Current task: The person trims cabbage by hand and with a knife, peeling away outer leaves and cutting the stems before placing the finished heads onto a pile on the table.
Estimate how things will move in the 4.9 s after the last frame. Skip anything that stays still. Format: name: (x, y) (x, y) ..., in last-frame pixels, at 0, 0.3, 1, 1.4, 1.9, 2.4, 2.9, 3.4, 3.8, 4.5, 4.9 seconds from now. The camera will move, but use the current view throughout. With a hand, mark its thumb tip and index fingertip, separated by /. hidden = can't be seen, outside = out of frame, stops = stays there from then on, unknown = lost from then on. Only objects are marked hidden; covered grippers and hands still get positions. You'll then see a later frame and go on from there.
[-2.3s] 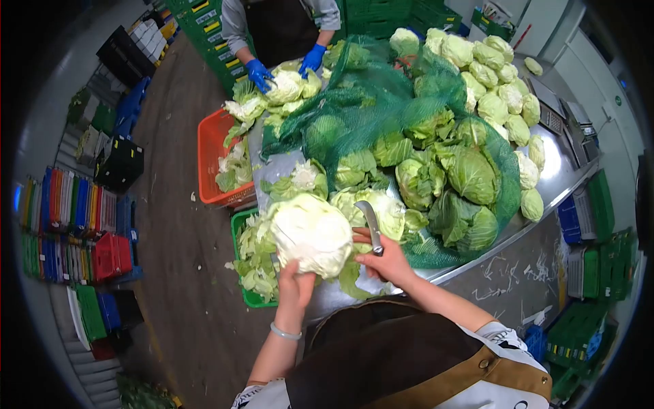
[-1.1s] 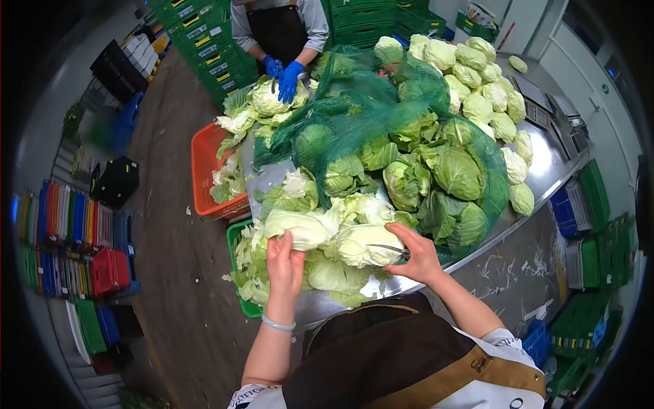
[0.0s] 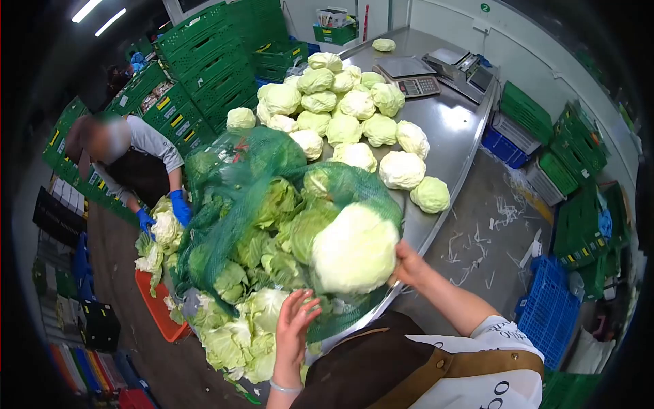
curved knife: (407, 171) (426, 139) (377, 110) (288, 292) (220, 356) (212, 251) (241, 304) (247, 307) (283, 353) (248, 341) (283, 312)
pale cabbage head: (355, 248) (394, 146) (374, 141) stops
leafy green cabbage head: (231, 281) (231, 281) (231, 281) (231, 281) (231, 281) (231, 281) (243, 301) (241, 318) (243, 354) (245, 361) (261, 359)
bunch of pale cabbage leaves: (245, 335) (245, 335) (259, 339) (259, 346) (231, 354) (228, 366) stops
green mesh sack: (255, 210) (255, 210) (255, 210) (255, 210) (255, 210) (246, 224) (252, 232) stops
left hand: (305, 310)/(301, 291) (274, 290)/(270, 285) (290, 322)/(270, 313) (288, 362)/(267, 350) (232, 377)/(220, 369) (244, 319)/(244, 309) (227, 307)/(245, 301) (226, 325)/(238, 317) (246, 380)/(215, 354) (254, 370)/(225, 352) (277, 379)/(252, 354)
right hand: (390, 243)/(377, 243) (412, 142)/(409, 147) (375, 136)/(371, 124) (293, 304)/(279, 294) (232, 360)/(220, 355) (226, 266)/(221, 256) (257, 308)/(236, 294) (259, 321)/(242, 303) (292, 367)/(271, 354) (249, 353)/(249, 340) (289, 325)/(284, 308)

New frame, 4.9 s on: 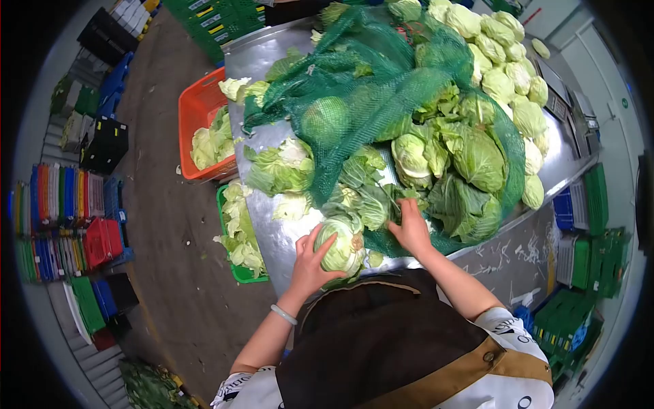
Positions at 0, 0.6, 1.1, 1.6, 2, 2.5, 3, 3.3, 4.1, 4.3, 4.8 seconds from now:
curved knife: (394, 204) (382, 239) (383, 235) (384, 231) (378, 239) (330, 243) (333, 242) (332, 237) (349, 210) (350, 204) (343, 256)
leafy green cabbage head: (339, 246) (358, 237) (362, 234) (327, 230) (316, 238) (314, 248) (314, 246) (313, 245) (310, 249) (328, 253) (311, 257)
left hand: (344, 277)/(337, 236) (375, 240)/(351, 205) (379, 238)/(357, 203) (331, 239)/(301, 229) (312, 246)/(294, 231) (308, 251)/(294, 243) (306, 249)/(293, 239) (305, 245)/(292, 238) (291, 269)/(281, 232) (278, 254)/(282, 224) (305, 264)/(288, 248)
right hand: (392, 221)/(400, 201) (385, 259)/(390, 250) (390, 249)/(391, 244) (384, 255)/(391, 243) (375, 254)/(375, 244) (351, 254)/(350, 247) (356, 254)/(358, 251) (351, 248)/(352, 244) (356, 230)/(355, 228) (351, 226)/(345, 216) (353, 259)/(360, 256)

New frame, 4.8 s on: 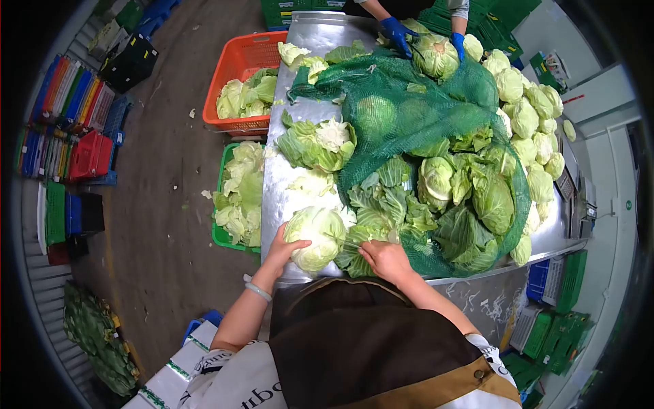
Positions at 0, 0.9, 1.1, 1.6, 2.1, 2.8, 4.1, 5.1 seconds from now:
curved knife: (353, 245) (348, 231) (356, 215) (336, 219) (398, 195) (370, 225) (377, 199) (405, 220)
leafy green cabbage head: (315, 238) (314, 234) (313, 241) (330, 249) (341, 250) (324, 240) (327, 249) (365, 238)
left hand: (311, 242)/(295, 222) (310, 238)/(294, 221) (312, 244)/(298, 218) (326, 259)/(319, 217) (319, 259)/(320, 213) (311, 249)/(307, 217) (306, 270)/(309, 210) (326, 211)/(325, 204)
right hand: (362, 252)/(368, 251) (350, 242)/(356, 241) (361, 222)/(368, 225) (352, 235)/(353, 216) (393, 215)/(399, 206) (368, 253)/(373, 241) (373, 212)/(385, 198) (399, 237)/(381, 238)

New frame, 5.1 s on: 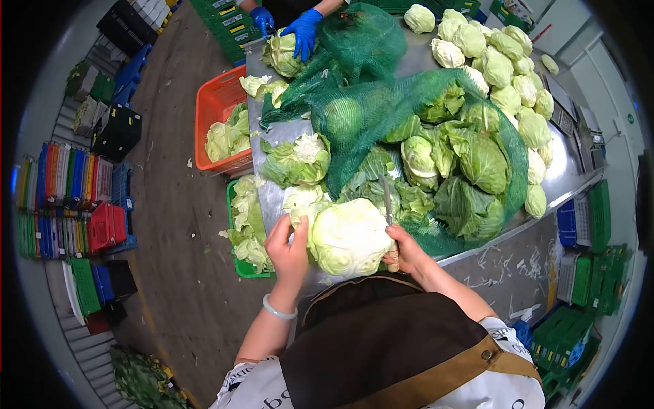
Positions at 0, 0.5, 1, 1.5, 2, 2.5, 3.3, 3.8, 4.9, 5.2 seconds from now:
curved knife: (388, 210) (375, 202) (347, 259) (338, 252) (346, 223) (365, 217) (364, 211) (335, 245) (380, 209) (375, 224)
leafy green cabbage head: (349, 237) (358, 256) (340, 265) (338, 263) (342, 263) (323, 232) (338, 251) (321, 249) (323, 245) (325, 229)
left hand: (303, 222)/(301, 216) (349, 264)/(341, 228) (330, 264)/(323, 245) (325, 260)/(323, 247) (336, 278)/(318, 234) (312, 254)/(296, 220) (339, 274)/(319, 225) (300, 250)/(308, 239) (306, 266)/(300, 225) (308, 242)/(305, 216)
right hand: (385, 227)/(371, 233) (373, 230)/(370, 224) (378, 271)/(359, 252) (375, 266)/(351, 244) (353, 226)/(354, 209) (356, 219)/(361, 205) (359, 245)/(355, 230) (369, 261)/(350, 239) (366, 211)/(374, 199) (361, 231)/(366, 214)

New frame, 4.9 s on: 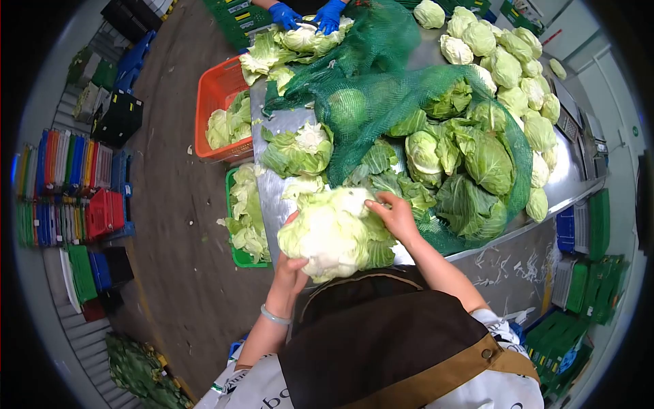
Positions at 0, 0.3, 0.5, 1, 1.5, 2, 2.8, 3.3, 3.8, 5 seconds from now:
curved knife: (382, 203) (377, 219) (384, 186) (394, 197) (403, 207) (408, 216) (410, 213) (422, 213) (424, 208) (482, 168)
leafy green cabbage head: (323, 238) (325, 222) (319, 226) (349, 225) (368, 239) (371, 240) (375, 239) (386, 242) (345, 244) (387, 239)
left hand: (304, 259)/(299, 216) (308, 235)/(305, 208) (291, 234)/(310, 214) (334, 240)/(319, 199) (331, 212)/(326, 211) (363, 215)/(359, 206) (354, 240)/(356, 223) (319, 213)/(310, 192) (317, 274)/(316, 201) (363, 257)/(363, 211)
right hand: (368, 205)/(376, 193) (363, 226)/(369, 208) (376, 216)/(381, 205) (374, 232)/(375, 218) (393, 237)/(392, 234) (392, 254)/(394, 220) (402, 236)/(395, 233) (415, 244)/(402, 229) (394, 254)/(395, 214) (468, 193)/(473, 167)

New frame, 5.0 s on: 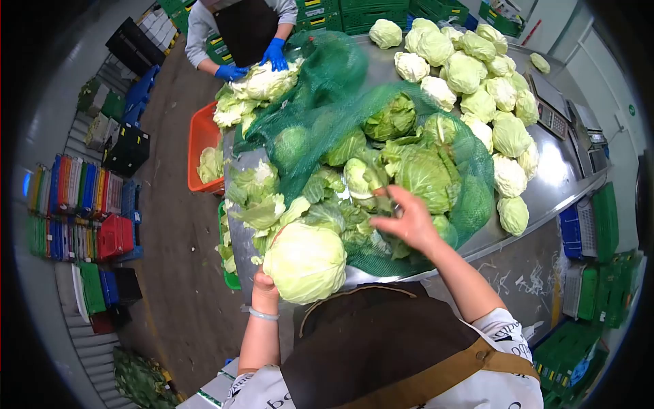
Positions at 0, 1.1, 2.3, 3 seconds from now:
curved knife: (387, 189) (511, 168) (471, 179) (314, 250)
leafy green cabbage head: (305, 263) (461, 138) hidden hidden
bunch of green cabbage leaves: (301, 220) (301, 220) (301, 220) (289, 271)
left hand: (269, 276)/(289, 238) (448, 111)/(449, 120) (555, 381)/(566, 370) (284, 282)/(268, 248)
right hand: (372, 217)/(375, 189) (506, 170)/(514, 161) (459, 206)/(455, 197) (316, 277)/(309, 253)

